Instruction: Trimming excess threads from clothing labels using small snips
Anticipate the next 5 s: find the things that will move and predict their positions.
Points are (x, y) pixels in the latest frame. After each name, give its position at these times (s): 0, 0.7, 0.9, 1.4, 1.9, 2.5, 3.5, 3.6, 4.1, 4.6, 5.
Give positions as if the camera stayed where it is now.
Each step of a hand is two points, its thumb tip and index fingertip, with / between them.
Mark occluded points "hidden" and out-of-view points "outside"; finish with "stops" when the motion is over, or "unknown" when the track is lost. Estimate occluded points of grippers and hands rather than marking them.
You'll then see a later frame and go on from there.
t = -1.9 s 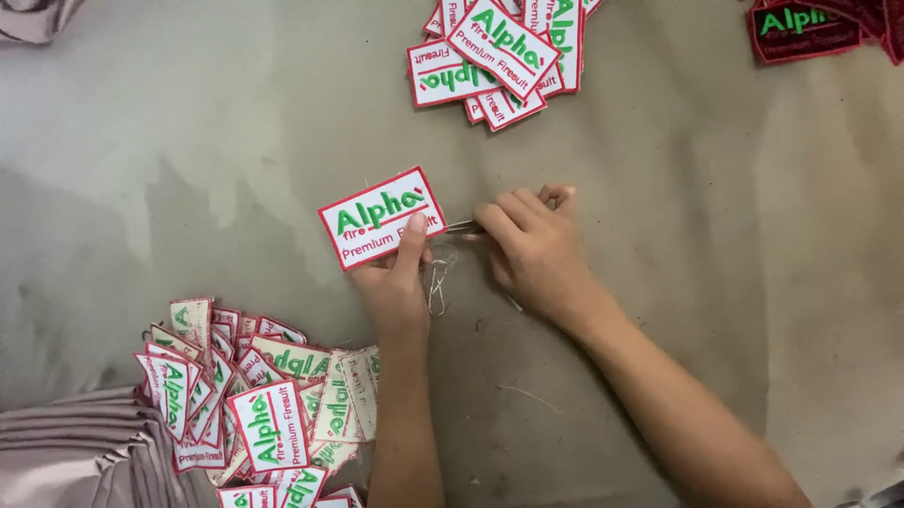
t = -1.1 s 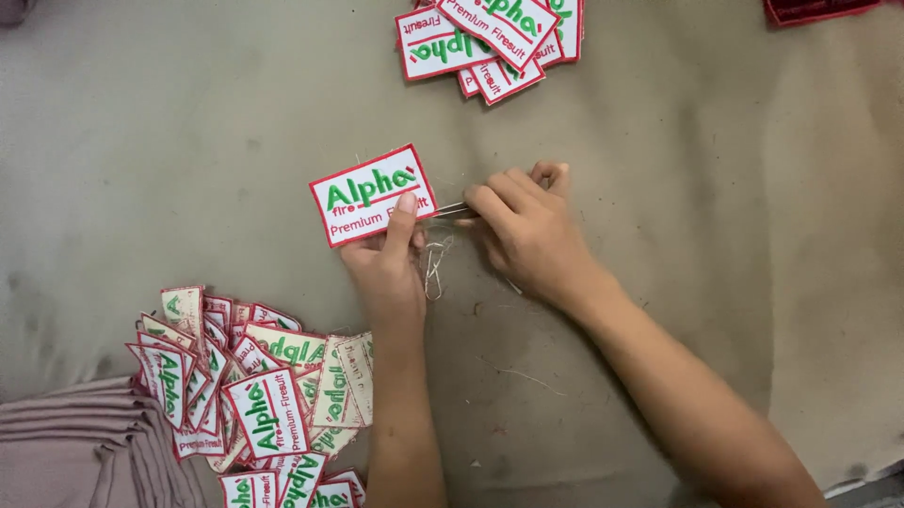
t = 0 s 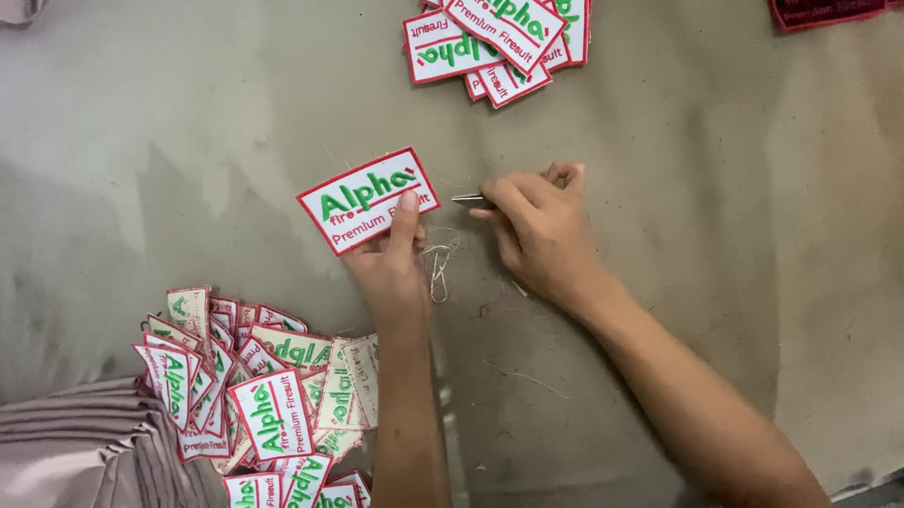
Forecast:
white Alpha label with red border: (369, 200) (372, 199) (387, 193) (398, 180) (400, 174) (399, 173) (397, 177) (400, 177) (389, 191) (407, 205) (407, 204)
left hand: (411, 199)/(393, 197) (417, 197)/(401, 195) (432, 196)/(406, 189) (435, 203)/(431, 204) (431, 202)/(432, 206) (431, 198)/(432, 200) (427, 201)/(433, 207) (430, 201)/(433, 207) (438, 196)/(434, 203) (456, 213)/(441, 208) (450, 213)/(436, 205)
right hand: (473, 204)/(484, 203) (466, 204)/(478, 195) (472, 200)/(485, 197) (473, 193)/(488, 183) (475, 195)/(484, 186) (464, 207)/(483, 197) (475, 194)/(485, 186) (475, 195)/(485, 187) (473, 201)/(487, 187) (475, 200)/(484, 188) (477, 200)/(488, 204)

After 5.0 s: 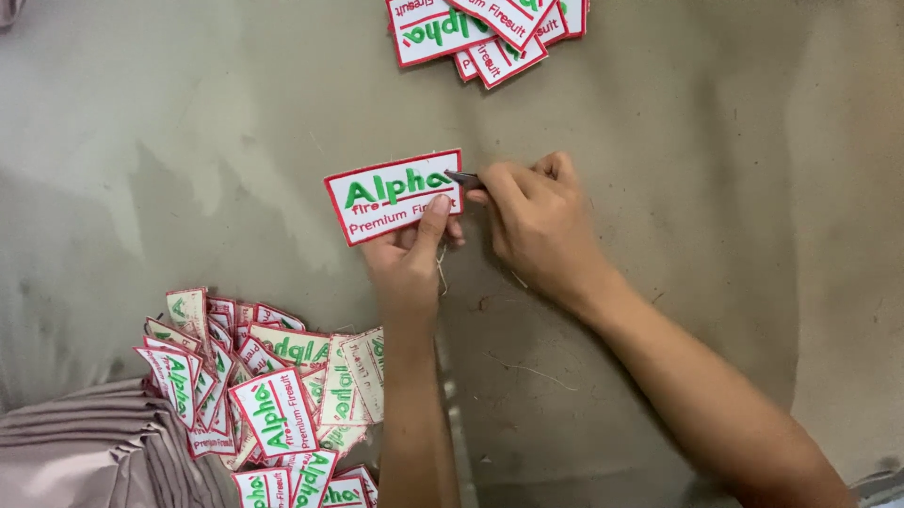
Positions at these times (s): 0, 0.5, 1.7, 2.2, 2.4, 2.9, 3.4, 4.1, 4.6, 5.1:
small metal thread snips: (473, 181) (473, 182) (560, 153) (487, 167) (492, 167) (484, 175) (479, 180) (487, 177) (532, 155) (544, 146)
white Alpha label with red border: (397, 196) (393, 198) (436, 172) (415, 167) (430, 171) (420, 173) (403, 166) (428, 172) (432, 175) (427, 167)
left hand: (443, 204)/(428, 195) (440, 202)/(432, 197) (468, 205)/(455, 197) (439, 207)/(432, 194) (451, 205)/(447, 191) (444, 215)/(443, 203) (439, 210)/(432, 195) (460, 211)/(443, 199) (468, 203)/(455, 201) (460, 198)/(455, 202)
right hand: (470, 189)/(482, 192) (466, 191)/(484, 194) (527, 142)/(542, 127) (473, 177)/(490, 160) (477, 182)/(494, 163) (472, 183)/(488, 174) (471, 189)/(487, 180) (471, 183)/(494, 174) (498, 169)/(524, 147) (501, 157)/(547, 122)

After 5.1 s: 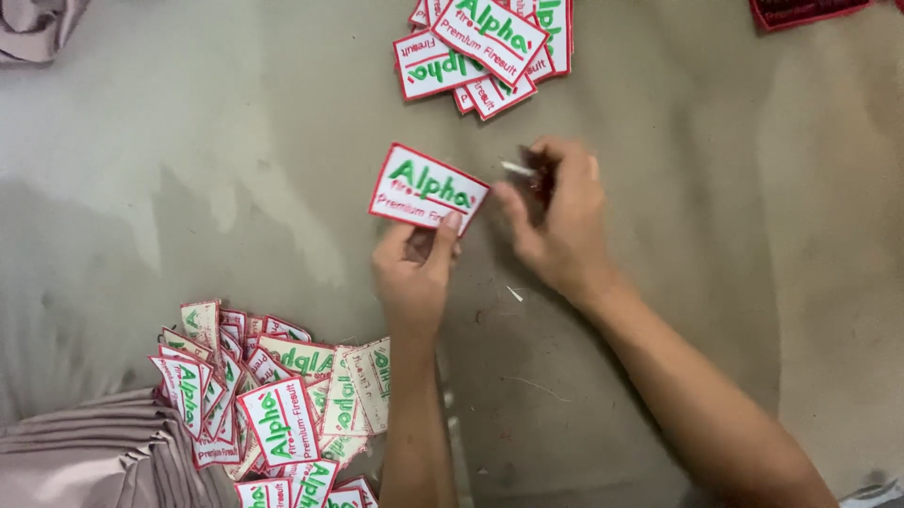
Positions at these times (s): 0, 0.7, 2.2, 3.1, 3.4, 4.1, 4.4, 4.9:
small metal thread snips: (534, 172) (483, 205) (486, 205) (486, 204) (503, 194) (568, 178) (537, 207) (557, 225)
white Alpha label with red border: (428, 190) (428, 208) (436, 209) (444, 210) (441, 208) (473, 208) (468, 191) (474, 167)
left hand: (458, 219)/(454, 222) (446, 229)/(441, 223) (457, 230)/(442, 213) (463, 235)/(446, 211) (462, 232)/(448, 214) (484, 237)/(473, 229) (484, 226)/(471, 220) (490, 206)/(476, 197)
right hand: (495, 182)/(536, 151) (473, 219)/(488, 185) (474, 216)/(502, 211) (482, 212)/(505, 211) (501, 202)/(521, 204) (541, 162)/(536, 174) (492, 205)/(495, 194) (518, 224)/(510, 217)

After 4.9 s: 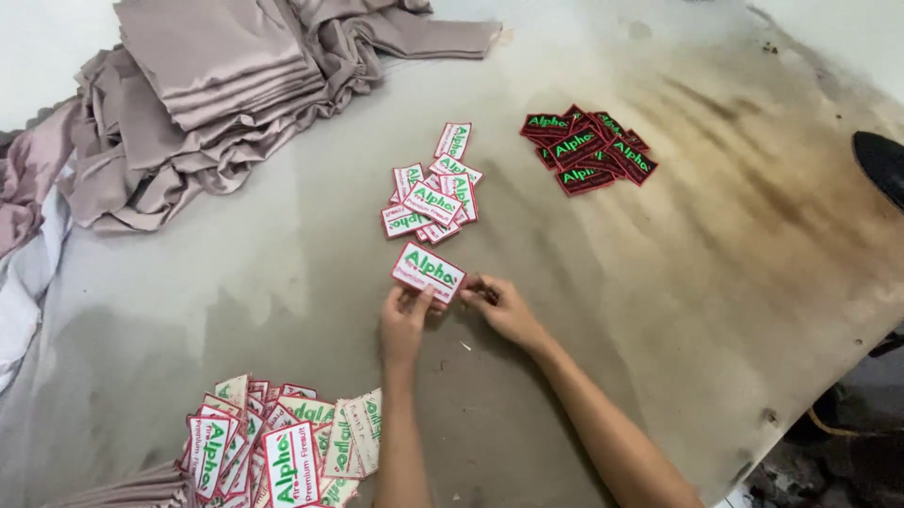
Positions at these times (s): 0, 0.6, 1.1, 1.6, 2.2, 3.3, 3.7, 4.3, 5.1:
small metal thread snips: (484, 294) (482, 283) (482, 289) (506, 211) hidden (502, 279) (514, 259) (518, 255) hidden
white Alpha label with red border: (428, 274) (436, 287) (450, 311) (453, 202) (417, 163) stops
white Alpha label with red border: hidden hidden hidden hidden hidden (448, 274) (467, 265) (472, 257) (451, 268)
left hand: (439, 286)/(429, 286) (441, 278)/(400, 253) (462, 294)/(453, 285) (421, 277)/(429, 264) (431, 286)/(442, 276) (442, 282)/(433, 269) (456, 296)/(450, 284) (410, 273)/(412, 270) (430, 281)/(433, 281)
right hand: (459, 295)/(454, 293) (461, 291)/(458, 299) (470, 300)/(474, 307) (478, 215)/(488, 237) (352, 434)/(348, 394) (487, 266)/(482, 265) (482, 252)/(485, 262) (488, 249)/(492, 255) (441, 294)/(443, 287)

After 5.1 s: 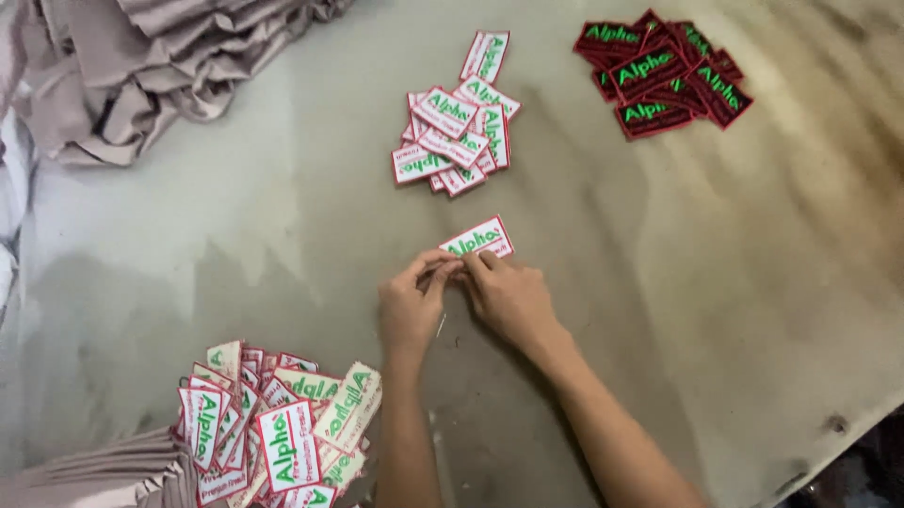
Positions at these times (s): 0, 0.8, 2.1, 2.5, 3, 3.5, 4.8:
small metal thread snips: hidden (513, 247) (516, 255) (520, 251) (461, 265) (465, 259) (513, 250)
white Alpha label with red border: (477, 246) (469, 249) (464, 270) (464, 271) (442, 262) (448, 263) (464, 265)
left hand: (452, 261)/(456, 260) (460, 267)/(435, 234) (468, 261)/(463, 253) (455, 257)/(452, 259) (426, 252)/(427, 260) (435, 257)/(435, 263) (418, 253)/(421, 258)
right hand: (464, 274)/(466, 264) (494, 248)/(499, 232) (482, 265)/(478, 263) (481, 255)/(476, 252) (461, 277)/(470, 259) (460, 268)/(475, 257) (487, 248)/(492, 270)

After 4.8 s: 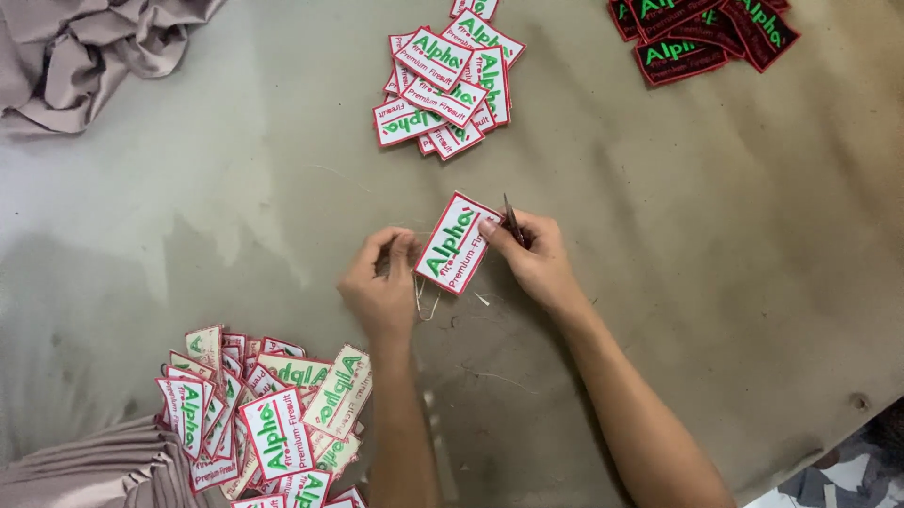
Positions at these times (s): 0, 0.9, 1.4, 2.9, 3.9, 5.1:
small metal thread snips: (513, 224) (551, 220) (570, 213) (560, 211) (472, 242) (480, 233)
white Alpha label with red border: (458, 243) (481, 208) (502, 195) (494, 189) (410, 214) (409, 214)
left hand: (405, 230)/(409, 235) (483, 248)/(477, 252) (484, 262)/(477, 261) (429, 239)/(446, 258) (424, 234)/(412, 223) (424, 231)/(412, 221)
right hand: (483, 222)/(488, 248) (517, 202)/(506, 219) (538, 201)/(523, 221) (518, 197)/(511, 205) (478, 232)/(463, 260) (486, 229)/(476, 257)

